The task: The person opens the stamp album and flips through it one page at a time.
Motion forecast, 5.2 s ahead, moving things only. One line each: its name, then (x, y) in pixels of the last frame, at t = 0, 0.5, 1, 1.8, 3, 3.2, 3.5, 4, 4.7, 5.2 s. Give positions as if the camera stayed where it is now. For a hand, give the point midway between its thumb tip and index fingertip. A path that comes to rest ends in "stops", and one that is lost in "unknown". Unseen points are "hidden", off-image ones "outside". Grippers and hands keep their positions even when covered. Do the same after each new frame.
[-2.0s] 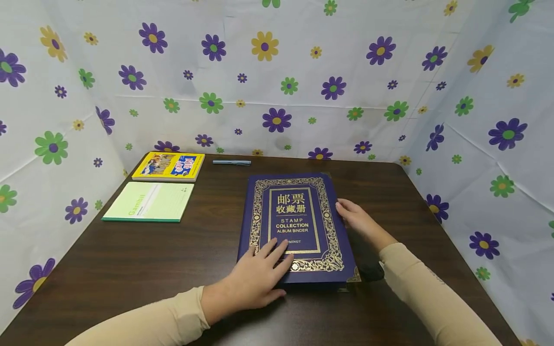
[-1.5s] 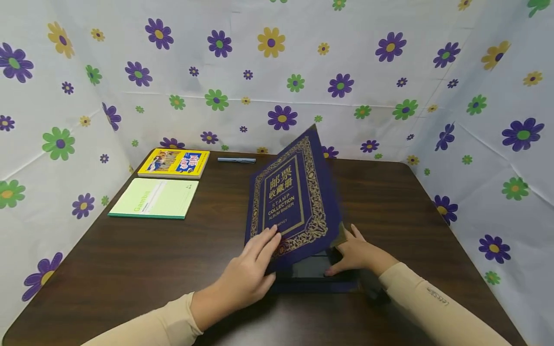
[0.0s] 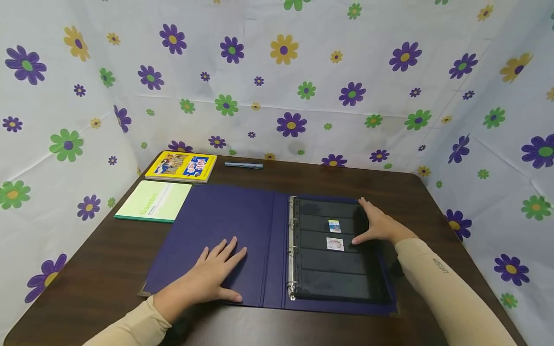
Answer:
black album page with blue and white stamps: (338, 249) (338, 247) (339, 248) (291, 219) (250, 242) stops
black album page with red-yellow and grey stamps: hidden hidden hidden (337, 250) (337, 250) (337, 250) (337, 248) (337, 247) (340, 241) (325, 223)
right hand: (357, 222) (356, 224) (374, 233) (292, 181) (352, 210) (353, 219) (353, 221) (368, 216) (380, 232) (347, 189)

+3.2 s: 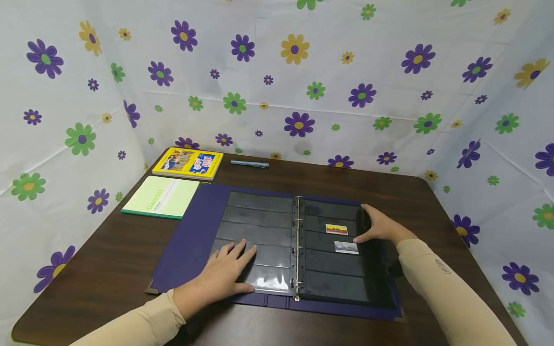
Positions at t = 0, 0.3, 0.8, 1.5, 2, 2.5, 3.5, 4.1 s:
black album page with red-yellow and grey stamps: (343, 250) (343, 249) (343, 248) (346, 243) (333, 225) (281, 233) (260, 235) (258, 239)
left hand: (254, 270) (254, 270) (253, 272) (252, 275) (252, 249) (285, 222) (240, 255) (228, 265)
right hand: (360, 221) (359, 223) (375, 218) (388, 236) (356, 191) (275, 192) (337, 202) (360, 222)

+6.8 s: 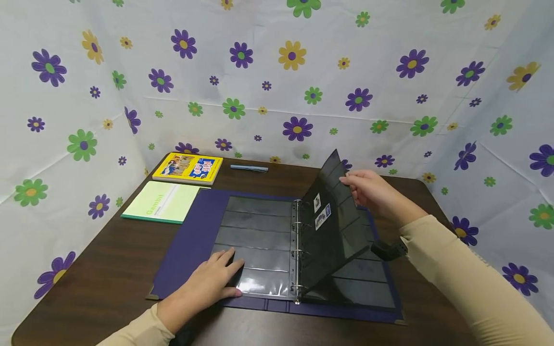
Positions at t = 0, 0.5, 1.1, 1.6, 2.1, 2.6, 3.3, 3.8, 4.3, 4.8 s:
black album page with monochrome and blue stamps: (332, 227) (302, 218) (291, 227) (286, 232) (260, 233) (259, 244) stops
black album page with white and orange stamps: (357, 284) (357, 284) (357, 284) (357, 284) (357, 284) (357, 284) (344, 251) (344, 251) (346, 249) (341, 228)
left hand: (241, 279) (267, 193) (289, 193) (284, 196) (223, 222) (218, 255) (249, 277) stops
right hand: (347, 184) (304, 176) (306, 179) (356, 230) (355, 233) (355, 232) (357, 229) (370, 220) (387, 246) (370, 201)

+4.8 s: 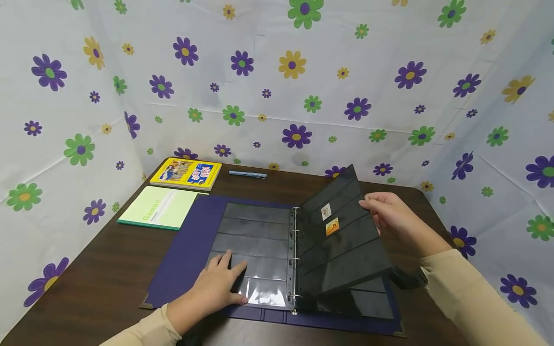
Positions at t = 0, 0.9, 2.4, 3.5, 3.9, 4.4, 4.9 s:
black album page with white and orange stamps: (340, 236) (299, 242) (256, 258) stops
black album page with portrait and grey stamps: (355, 299) (355, 299) (355, 299) (349, 269) (344, 268) hidden (307, 230)
left hand: (245, 286) (296, 223) (205, 273) (244, 287) (243, 287) (243, 286) (276, 219)
right hand: (369, 209) (293, 193) (355, 244) (365, 232) (380, 258) (376, 219) (333, 193)

